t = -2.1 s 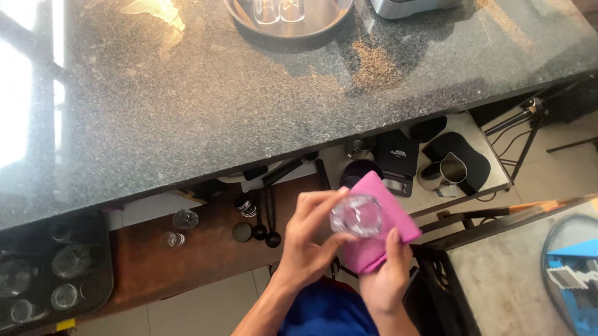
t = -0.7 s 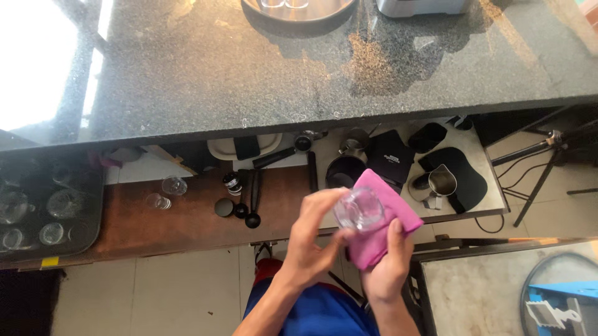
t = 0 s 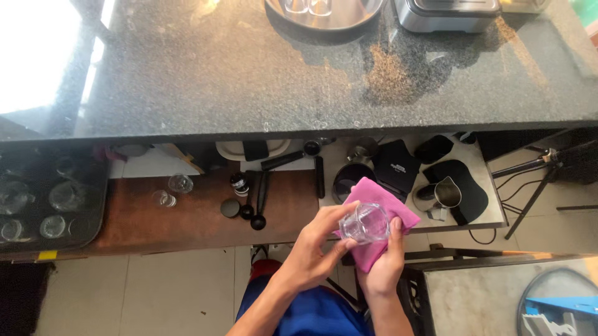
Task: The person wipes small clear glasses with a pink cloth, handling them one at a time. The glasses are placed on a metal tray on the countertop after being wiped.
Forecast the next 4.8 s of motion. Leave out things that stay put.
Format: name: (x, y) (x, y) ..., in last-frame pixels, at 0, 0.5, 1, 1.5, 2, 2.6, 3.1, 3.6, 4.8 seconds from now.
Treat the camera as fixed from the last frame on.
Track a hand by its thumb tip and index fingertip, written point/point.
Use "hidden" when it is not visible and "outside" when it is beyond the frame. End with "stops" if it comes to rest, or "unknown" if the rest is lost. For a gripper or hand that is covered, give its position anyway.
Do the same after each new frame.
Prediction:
small clear glass: (364, 223) (324, 192) (271, 172) (274, 190) (245, 168) (234, 180) (222, 164) (202, 151) (274, 154)
pink cloth: (381, 220) (350, 209) (295, 191) (292, 176) (263, 172) (263, 167) (248, 163) (214, 179) (293, 189)
left hand: (355, 243)/(355, 205) (318, 211)/(315, 171) (273, 181)/(278, 148) (272, 205)/(279, 168) (248, 182)/(254, 147) (232, 198)/(241, 161) (220, 175)/(229, 146) (195, 163)/(209, 136) (273, 142)/(278, 136)
right hand: (401, 219)/(379, 203) (366, 214)/(347, 197) (286, 209)/(300, 168) (286, 180)/(284, 153) (254, 185)/(268, 152) (261, 166)/(262, 146) (238, 175)/(250, 149) (210, 182)/(223, 152) (286, 204)/(289, 176)

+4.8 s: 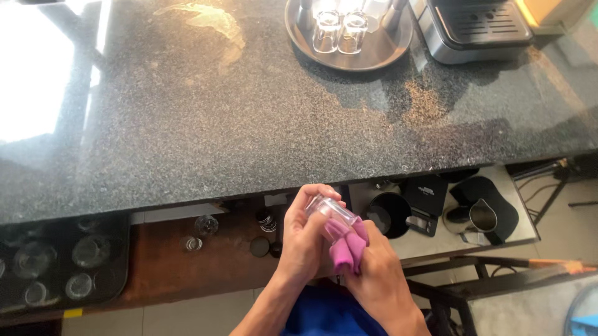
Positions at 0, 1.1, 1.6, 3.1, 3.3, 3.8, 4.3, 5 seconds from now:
small clear glass: (332, 217) (383, 213) (408, 208) (401, 208) (398, 211) (378, 217) (327, 214) (266, 210)
pink cloth: (348, 245) (406, 246) (419, 244) (404, 239) (403, 241) (408, 253) (353, 259) (343, 274)
left hand: (331, 206)/(332, 195) (395, 237)/(379, 192) (407, 233)/(390, 191) (408, 227)/(381, 193) (408, 225)/(379, 197) (378, 239)/(363, 200) (333, 233)/(312, 196) (263, 230)/(255, 190)
right hand: (341, 260)/(342, 232) (403, 250)/(375, 250) (414, 257)/(386, 235) (400, 249)/(388, 235) (398, 246)/(391, 226) (405, 248)/(371, 254) (354, 252)/(349, 236) (342, 275)/(319, 272)

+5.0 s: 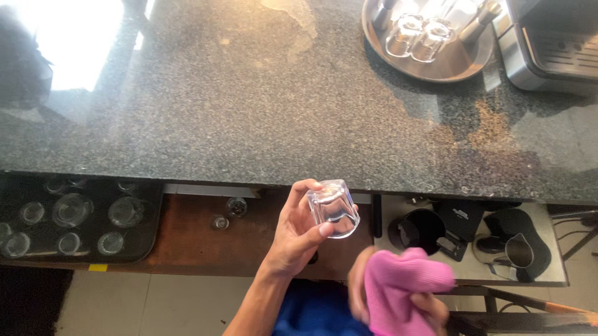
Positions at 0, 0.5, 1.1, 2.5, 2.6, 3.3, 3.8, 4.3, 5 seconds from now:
small clear glass: (333, 208) (324, 220) (316, 218) (379, 217) (383, 223) (386, 222) (379, 212) (388, 232) (390, 225)
pink cloth: (402, 287) (358, 260) (354, 253) (431, 238) (425, 238) (427, 239) (423, 254) (440, 246) (433, 256)
left hand: (330, 229)/(321, 186) (326, 243)/(329, 195) (323, 242)/(325, 191) (374, 221)/(364, 202) (392, 228)/(376, 208) (396, 230)/(380, 210) (383, 219)/(368, 205) (386, 236)/(375, 214) (397, 239)/(373, 215)
right hand: (401, 289)/(374, 280) (356, 265)/(354, 231) (357, 260)/(350, 226) (430, 242)/(434, 211) (421, 242)/(423, 209) (426, 248)/(422, 206) (426, 260)/(417, 232) (430, 247)/(433, 218) (439, 261)/(434, 224)

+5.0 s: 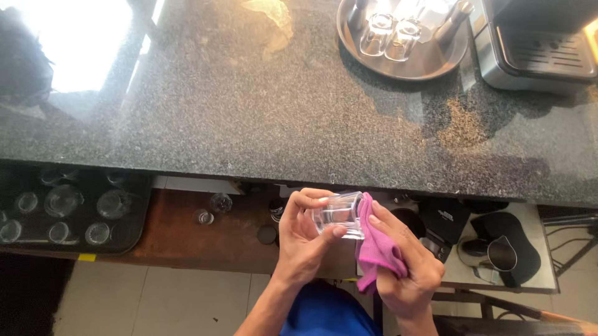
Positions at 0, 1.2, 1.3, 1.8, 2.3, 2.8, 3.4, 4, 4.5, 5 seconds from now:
small clear glass: (339, 216) (308, 199) (309, 203) (292, 202) (279, 207) (279, 216) (279, 203) (303, 215) (325, 224) (333, 214)
pink cloth: (377, 245) (353, 261) (384, 240) (333, 253) (312, 235) (309, 228) (290, 219) (328, 224) (349, 227) (354, 224)
left hand: (344, 229)/(324, 205) (308, 212)/(291, 197) (306, 216)/(290, 197) (281, 209)/(275, 194) (273, 215)/(265, 196) (279, 207)/(287, 198) (275, 194)/(285, 200) (303, 197)/(299, 195) (288, 194)/(314, 207) (298, 188)/(320, 201)
right hand: (385, 252)/(378, 214) (354, 262)/(350, 243) (391, 241)/(375, 222) (318, 253)/(328, 230) (315, 248)/(309, 211) (314, 233)/(315, 198) (297, 238)/(291, 198) (322, 229)/(328, 197) (351, 233)/(347, 207) (360, 230)/(351, 202)

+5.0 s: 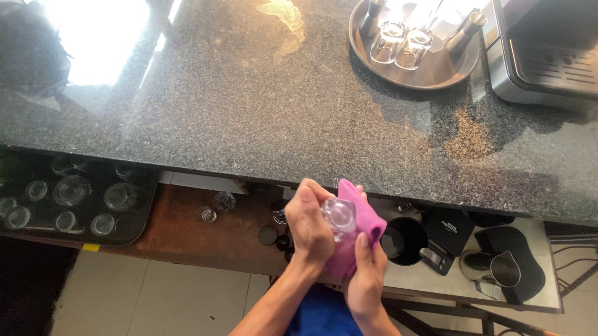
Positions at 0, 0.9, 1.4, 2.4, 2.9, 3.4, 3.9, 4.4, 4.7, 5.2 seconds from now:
small clear glass: (338, 217) (356, 195) (348, 204) (335, 209) (308, 199) (284, 194) (289, 174) (324, 162) (382, 125) (459, 62)
pink cloth: (358, 230) (369, 238) (366, 229) (361, 220) (338, 235) (322, 234) (385, 228) (372, 156) (369, 167) (369, 167)
left hand: (305, 189)/(326, 204) (340, 192)/(350, 176) (328, 204)/(344, 187) (307, 188)/(332, 192) (275, 171)/(301, 184) (249, 152)/(277, 174) (267, 161)/(300, 144) (306, 162)/(327, 130) (386, 131)/(388, 93) (455, 74)/(467, 35)
right hand: (364, 235)/(356, 208) (381, 244)/(373, 211) (369, 241)/(364, 209) (366, 229)/(356, 204) (342, 237)/(339, 205) (331, 238)/(320, 223) (411, 224)/(395, 195) (346, 180)/(351, 154) (418, 148)/(406, 123) (464, 81)/(468, 56)

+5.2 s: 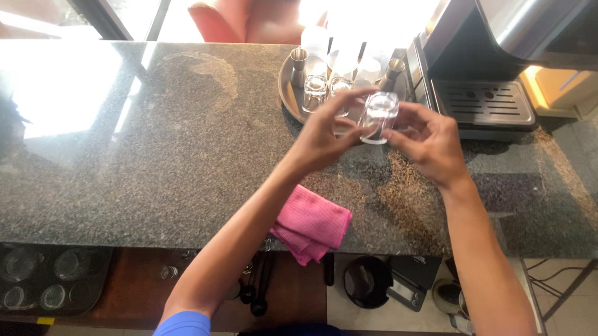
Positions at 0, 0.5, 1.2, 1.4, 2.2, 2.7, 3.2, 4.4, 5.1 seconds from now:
small clear glass: (378, 118) (371, 100) (369, 100) (369, 99) (369, 100) (370, 100) (369, 100) (363, 100) (358, 98)
left hand: (373, 131)/(378, 94) (300, 100)/(306, 74) (312, 107)/(308, 72) (313, 105)/(310, 72) (314, 106)/(310, 73) (316, 106)/(311, 73) (314, 110)/(309, 74) (315, 109)/(312, 74) (329, 114)/(304, 71)
right hand: (385, 135)/(390, 108) (377, 113)/(385, 89) (373, 116)/(380, 89) (373, 114)/(379, 88) (374, 115)/(377, 87) (374, 116)/(378, 86) (391, 113)/(389, 92) (370, 114)/(377, 100) (365, 113)/(371, 97)

